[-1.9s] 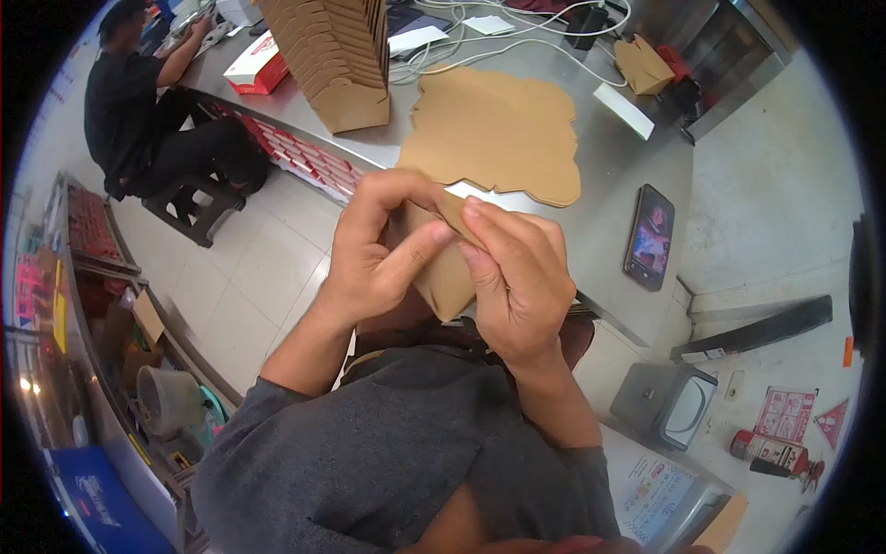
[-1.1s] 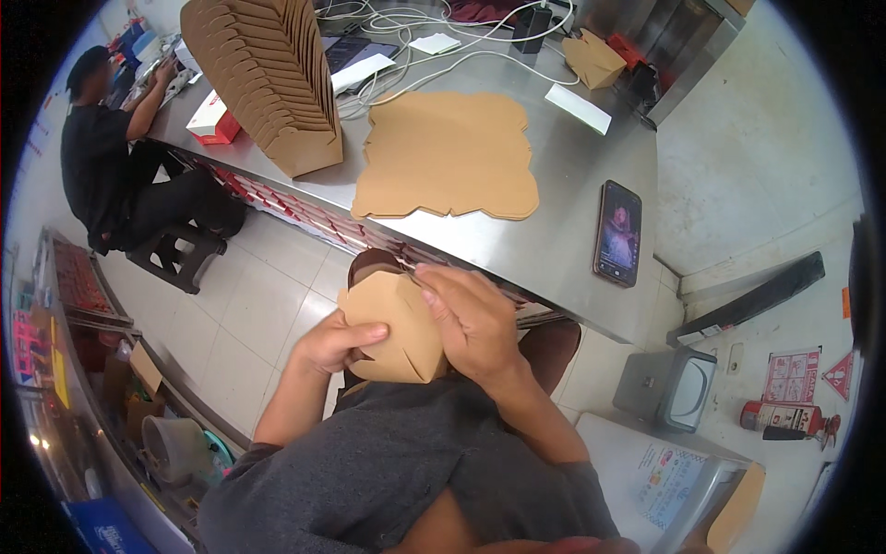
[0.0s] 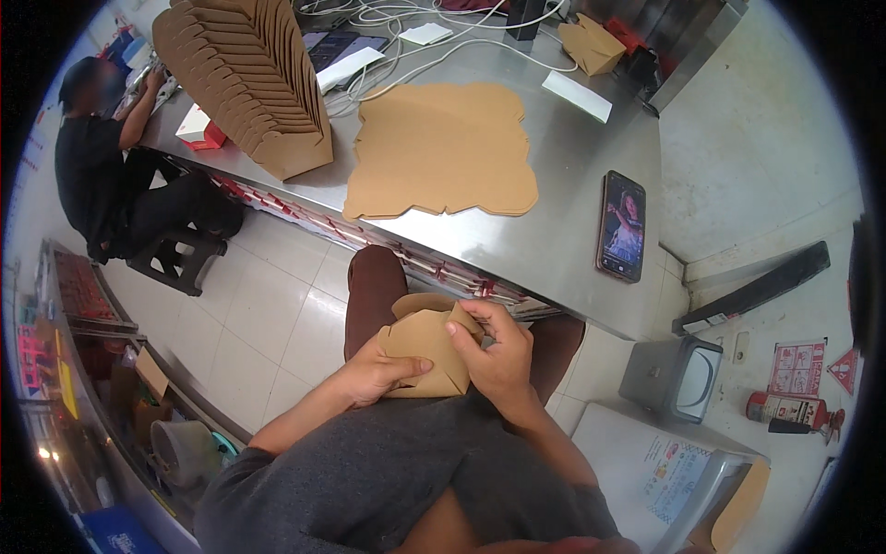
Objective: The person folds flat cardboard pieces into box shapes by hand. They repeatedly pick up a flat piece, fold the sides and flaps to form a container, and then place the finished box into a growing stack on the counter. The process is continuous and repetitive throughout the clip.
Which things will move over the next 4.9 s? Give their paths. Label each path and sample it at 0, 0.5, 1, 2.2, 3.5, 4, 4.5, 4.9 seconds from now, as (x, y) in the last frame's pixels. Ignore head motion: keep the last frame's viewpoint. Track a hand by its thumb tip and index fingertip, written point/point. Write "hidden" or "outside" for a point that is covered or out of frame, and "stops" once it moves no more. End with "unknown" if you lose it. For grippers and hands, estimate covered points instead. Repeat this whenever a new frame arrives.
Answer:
folded brown cardboard box: (426, 349) (425, 349) (420, 334) (262, 240) (320, 279) (323, 294) (348, 289) hidden
stack of nested cardboard boxes: (253, 84) (253, 84) (253, 84) (253, 84) (330, 83) (376, 117) (434, 117) (320, 137)
left hand: (431, 365)/(438, 332) (428, 364)/(429, 329) (416, 346)/(420, 290) (220, 271)/(244, 220) (251, 234)/(309, 189) (264, 240)/(331, 202) (273, 241)/(327, 203) (381, 316)/(357, 225)
right hand: (453, 325)/(465, 304) (448, 326)/(444, 315) (440, 346)/(441, 285) (310, 301)/(333, 174) (358, 208)/(350, 121) (336, 276)/(333, 184) (386, 256)/(398, 137) (385, 299)/(422, 134)

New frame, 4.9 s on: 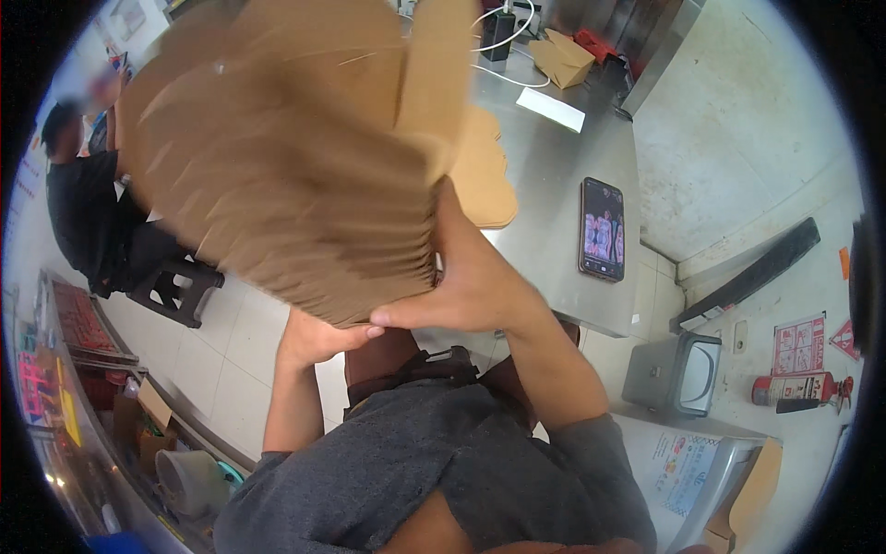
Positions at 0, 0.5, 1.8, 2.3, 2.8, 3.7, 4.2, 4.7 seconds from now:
stack of nested cardboard boxes: (312, 166) (242, 101) (260, 98) stops
brown cardboard box blank: (485, 166) (485, 166) (433, 166) (444, 164) (426, 181) (405, 152) (439, 184) (416, 178)
left hand: (376, 332)/(348, 248) (299, 179)/(221, 155) (401, 221)/(394, 189) (370, 194)/(379, 192) (385, 265)/(336, 175) (431, 235)/(437, 203) (381, 242)/(444, 180) (427, 220)/(441, 194)
right hand: (377, 310)/(401, 159) (462, 246)/(461, 222) unknown

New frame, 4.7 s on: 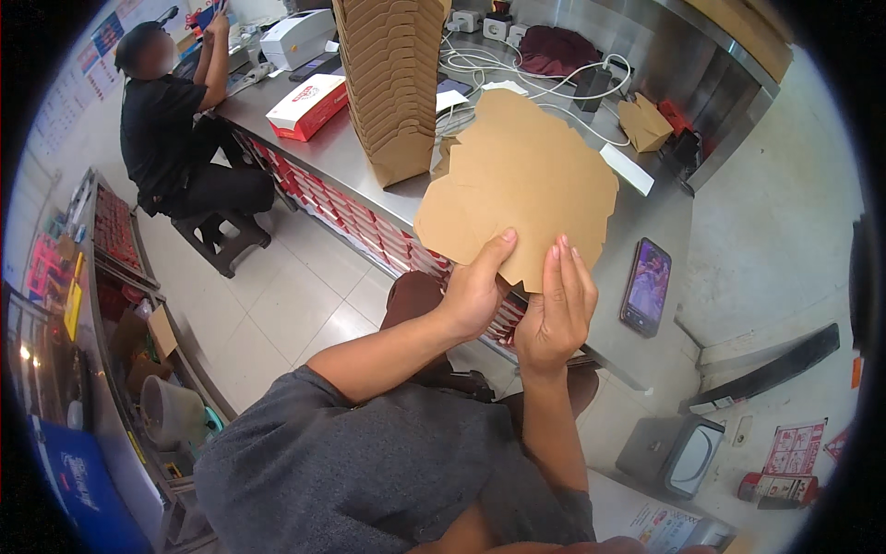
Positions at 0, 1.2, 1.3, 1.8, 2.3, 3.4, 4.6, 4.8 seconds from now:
brown cardboard box blank: (518, 191) (513, 196) (511, 185) (518, 201) (510, 203) (545, 237) (471, 328) (447, 318)
left hand: (508, 234)/(523, 216) (510, 217)/(526, 191) (514, 232)/(526, 191) (504, 270)/(526, 240) (509, 258)/(515, 221) (535, 304)/(556, 264) (394, 371)/(404, 358) (386, 346)/(439, 300)
right hand: (546, 279)/(554, 247) (514, 267)/(549, 257) (527, 266)/(557, 255) (514, 269)/(558, 265) (521, 256)/(558, 262) (572, 299)/(604, 210) (526, 338)/(546, 294) (538, 345)/(551, 322)

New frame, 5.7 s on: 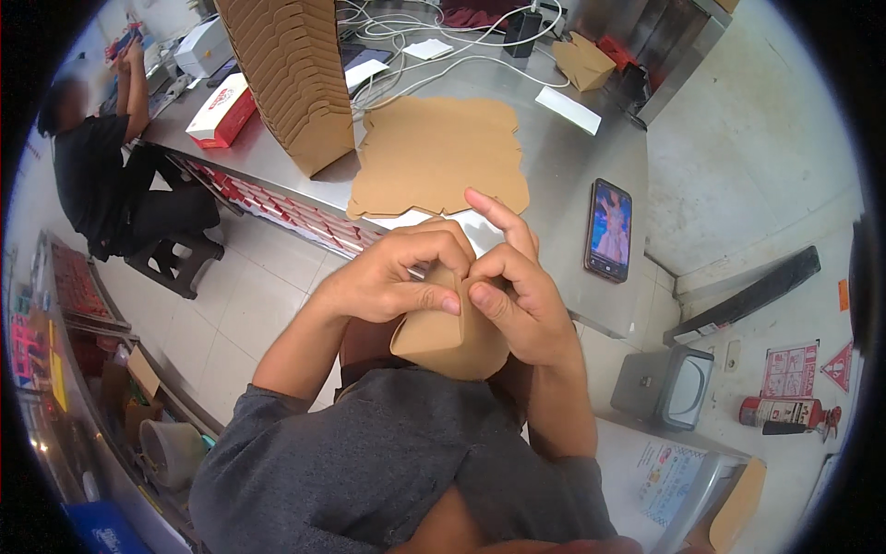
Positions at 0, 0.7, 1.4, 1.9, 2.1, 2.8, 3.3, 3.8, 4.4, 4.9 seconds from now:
brown cardboard box blank: (450, 316) (414, 279) (439, 265) (404, 345) (361, 317) (388, 341) (403, 342) (404, 340) (373, 315) (456, 195)
left hand: (460, 311)/(459, 285) (422, 292)/(388, 252) (395, 284)/(415, 205) (356, 365)/(388, 302) (338, 327)/(349, 273) (389, 338)/(393, 311) (407, 343)/(411, 317) (404, 340)/(394, 313) (356, 385)/(382, 372) (460, 294)/(479, 263)
right hand: (467, 293)/(467, 280) (433, 313)/(437, 257) (488, 268)/(492, 222) (455, 336)/(439, 268) (413, 289)/(390, 234) (403, 320)/(406, 290) (424, 315)/(430, 296) (418, 311)/(407, 294) (434, 356)/(395, 268) (526, 238)/(529, 206)

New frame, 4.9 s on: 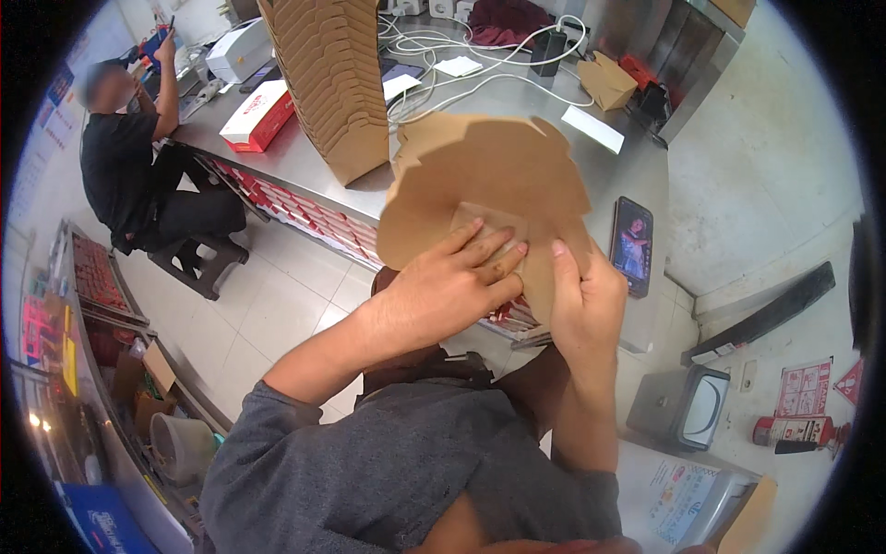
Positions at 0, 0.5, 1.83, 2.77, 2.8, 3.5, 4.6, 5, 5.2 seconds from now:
brown cardboard box blank: (487, 208) (464, 208) (458, 218) (471, 233) (469, 232) (459, 232) (433, 217) stops
left hand: (488, 303)/(507, 274) (455, 201)/(490, 178) (476, 231)/(514, 215) (471, 233)/(482, 207) (473, 239)/(480, 208) (488, 284)/(506, 239) (448, 258)/(447, 222) (443, 252)/(438, 211) (444, 253)/(438, 211)
right hand: (553, 250)/(556, 220) (528, 253)/(527, 220) (486, 285)/(508, 235) (515, 270)/(535, 265) (518, 267)/(538, 262) (513, 266)/(552, 251) (648, 269)/(652, 258) (649, 282)/(652, 265) (652, 281)/(654, 265)

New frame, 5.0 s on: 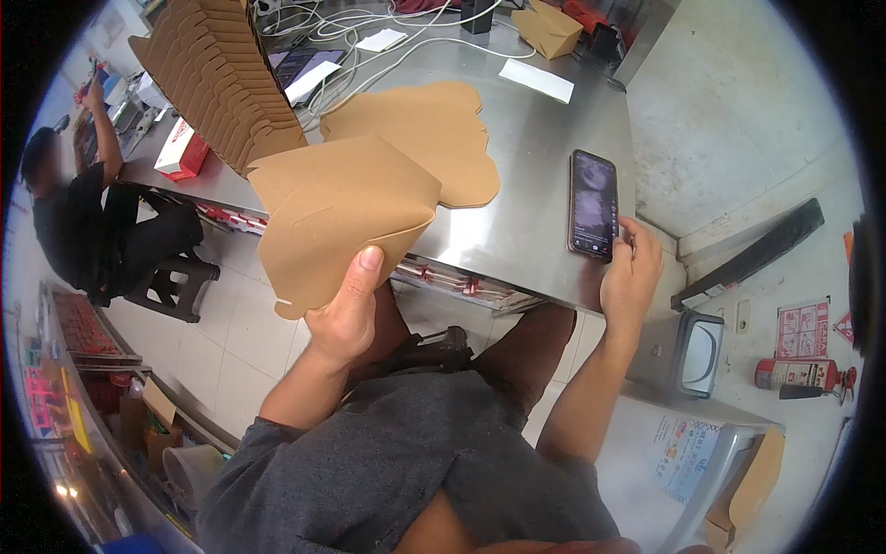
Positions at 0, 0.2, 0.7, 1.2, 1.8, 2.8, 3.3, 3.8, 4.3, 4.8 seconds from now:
brown cardboard box blank: (346, 216) (346, 218) (397, 242) (383, 234) (383, 239) (410, 330) (391, 331) (399, 341) (416, 339) (450, 334)
left hand: (365, 255)/(352, 212) (365, 257)/(352, 212) (430, 289)/(440, 260) (410, 286)/(421, 256) (406, 282)/(418, 248) (371, 400)/(381, 374) (365, 392)/(386, 360) (357, 391)/(390, 347) (369, 318)/(426, 278) (434, 309)/(430, 283)
right hand: (621, 243)/(622, 223) (624, 242)/(625, 223) (446, 301)/(458, 279) (423, 292)/(457, 262) (422, 283)/(461, 256) (497, 318)/(494, 272) (592, 243)/(611, 222) (610, 230)/(615, 217) (474, 358)/(461, 323) (490, 288)/(485, 287)

